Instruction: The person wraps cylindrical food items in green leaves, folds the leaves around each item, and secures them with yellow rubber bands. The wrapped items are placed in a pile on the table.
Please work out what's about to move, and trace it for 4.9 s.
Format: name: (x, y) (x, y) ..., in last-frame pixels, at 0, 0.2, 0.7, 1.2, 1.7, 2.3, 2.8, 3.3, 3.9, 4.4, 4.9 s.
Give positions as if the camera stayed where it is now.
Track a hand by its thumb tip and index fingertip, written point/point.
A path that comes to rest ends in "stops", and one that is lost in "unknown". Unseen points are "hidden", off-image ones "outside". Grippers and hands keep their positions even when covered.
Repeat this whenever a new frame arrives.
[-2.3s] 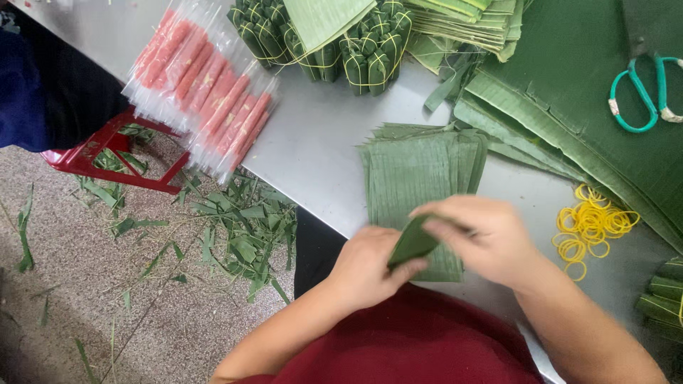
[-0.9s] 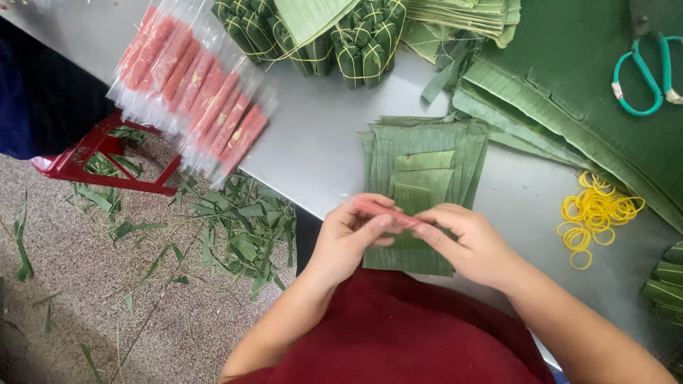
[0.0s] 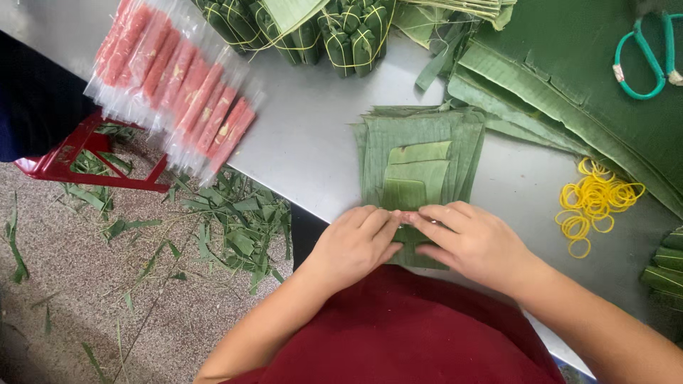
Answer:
small banana leaf pieces: (415, 181) (419, 172) (417, 175) (410, 205) (421, 196) hidden hidden hidden hidden hidden hidden
green banana leaf wrapper: (408, 192) (408, 192) (408, 192) (408, 192) (413, 200) (405, 196) (403, 173) (402, 135) (394, 211) (419, 231) (402, 225)
left hand: (398, 247)/(397, 216) (404, 205)/(403, 194) (405, 204)/(402, 189) (400, 262)/(406, 246) (404, 214)/(404, 204) (400, 212)/(398, 194) (397, 182)/(392, 167) (397, 150)/(395, 118) (394, 208)/(401, 177) (415, 245)/(415, 177) (397, 250)/(401, 191)
right hand: (425, 250)/(413, 220) (422, 211)/(419, 196) (422, 209)/(418, 197) (422, 245)/(414, 222) (420, 240)/(415, 214) (416, 215)/(412, 194) (412, 181)/(410, 160) (410, 148)/(411, 122) (415, 225)/(418, 176) (419, 266)/(428, 192) (405, 247)/(399, 207)

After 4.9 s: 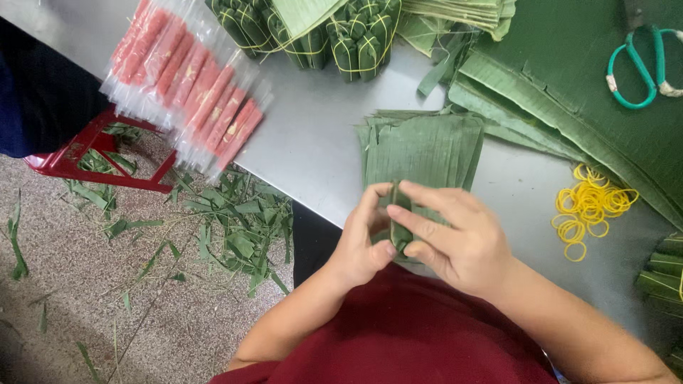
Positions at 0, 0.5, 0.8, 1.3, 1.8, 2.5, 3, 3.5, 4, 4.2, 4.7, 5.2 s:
green banana leaf wrapper: (400, 219) (412, 234) (418, 244) (416, 246) (435, 252) (414, 236) (401, 230) (416, 231) (398, 244) (395, 214) (337, 191) (367, 213)
yellow rubber band: hidden hidden hidden hidden hidden hidden hidden (559, 153) (436, 209) (399, 224) (373, 235) (380, 223)
pile of yellow rubber bands: (590, 205) (590, 205) (590, 205) (590, 205) (590, 205) (528, 175) stops
left hand: (395, 251)/(400, 194) (394, 234)/(430, 220) (395, 247)/(412, 197) (407, 258)/(420, 214) (439, 275)/(426, 213) (422, 271)/(404, 195) (411, 267)/(394, 193) (421, 268)/(404, 191) (404, 299)/(406, 201) (406, 251)/(377, 178) (353, 222)/(350, 164) (395, 244)/(338, 175)
right hand: (403, 249)/(398, 209) (400, 241)/(397, 229) (399, 263)/(398, 229) (432, 233)/(424, 219) (471, 239)/(460, 218) (495, 181)/(536, 138) (541, 166)/(550, 156) (570, 170)/(571, 170) (446, 192)/(436, 203) (423, 250)/(421, 253) (410, 289)/(396, 273) (396, 239)/(373, 207)

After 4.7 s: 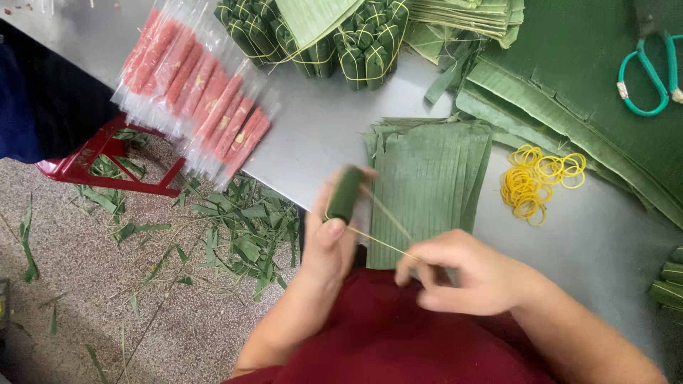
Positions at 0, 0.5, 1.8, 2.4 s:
green banana leaf wrapper: (344, 196) (373, 219) (322, 150) hidden
yellow rubber band: (379, 241) (386, 229) (321, 148) hidden
pale green banana leaf sheet: (316, 19) (316, 19) (316, 19) (242, 79)
left hand: (360, 228)/(356, 170) (401, 250)/(345, 181) (79, 272)/(118, 214) (253, 178)/(255, 145)
right hand: (416, 297)/(402, 279) (402, 245)/(379, 213) (260, 266)/(212, 224) (300, 162)/(277, 156)

